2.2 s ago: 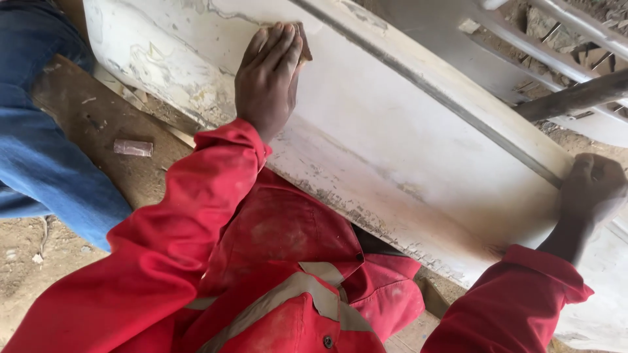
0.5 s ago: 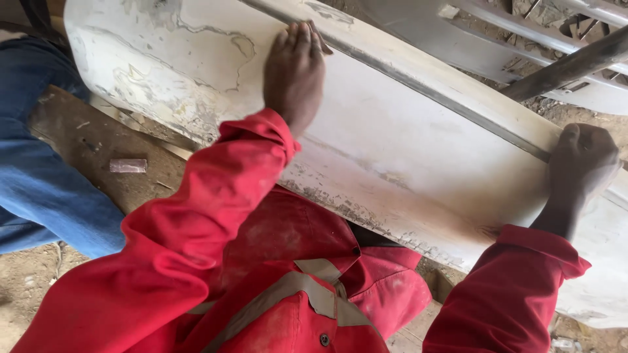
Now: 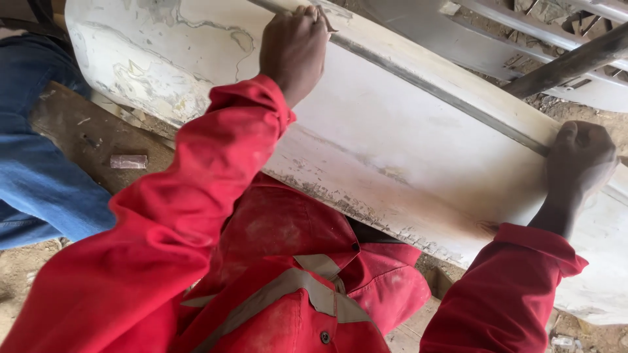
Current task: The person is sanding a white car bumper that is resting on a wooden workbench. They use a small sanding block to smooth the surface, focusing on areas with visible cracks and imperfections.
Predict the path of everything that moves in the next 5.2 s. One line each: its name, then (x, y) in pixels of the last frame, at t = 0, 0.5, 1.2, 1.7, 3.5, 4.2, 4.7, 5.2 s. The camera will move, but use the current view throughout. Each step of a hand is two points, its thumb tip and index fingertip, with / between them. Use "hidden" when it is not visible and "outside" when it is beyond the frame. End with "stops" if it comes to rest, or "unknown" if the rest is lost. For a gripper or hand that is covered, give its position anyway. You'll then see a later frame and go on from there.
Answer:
brown sanding block: (320, 21) (251, 24) (293, 125) (294, 127) (276, 110) (208, 83) (251, 119) (264, 130)
left hand: (321, 30)/(314, 29) (254, 37)/(250, 20) (294, 145)/(299, 120) (299, 148)/(300, 120) (274, 130)/(285, 110) (220, 104)/(214, 79) (275, 143)/(253, 113) (302, 164)/(267, 126)
right hand: (573, 126)/(570, 128) (575, 128)/(571, 130) (579, 137)/(568, 138) (580, 138)/(569, 138) unknown

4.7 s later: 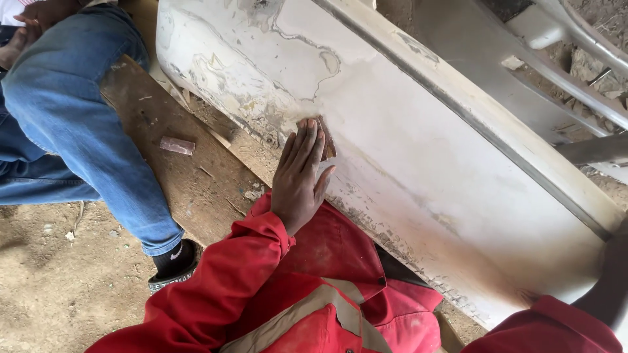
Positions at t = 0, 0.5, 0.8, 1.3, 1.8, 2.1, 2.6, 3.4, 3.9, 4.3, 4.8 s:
brown sanding block: (320, 138) (332, 152) (318, 126) (337, 125) (313, 102) (353, 150) (398, 174) (350, 128) (399, 172) (361, 144) (325, 63)
left hand: (336, 165)/(325, 133) (360, 193)/(337, 150) (350, 170)/(320, 124) (361, 174)/(344, 133) (341, 147)/(321, 103) (365, 195)/(358, 150) (412, 226)/(408, 176) (374, 181)/(359, 135) (408, 216)/(401, 168) (378, 190)/(359, 137) (364, 106)/(334, 61)

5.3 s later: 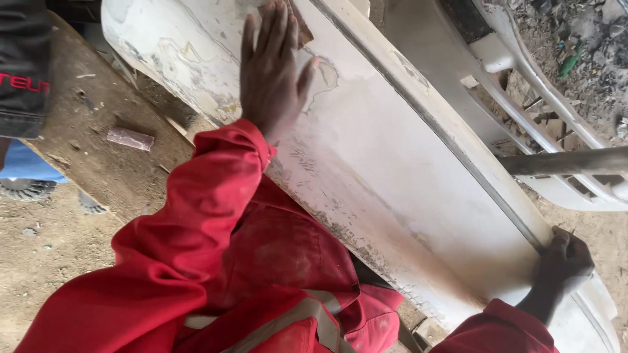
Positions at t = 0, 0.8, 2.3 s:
brown sanding block: (290, 22) (356, 95) (314, 38)
left hand: (321, 61)/(299, 23) (369, 135)/(361, 85) (352, 82)/(321, 35)

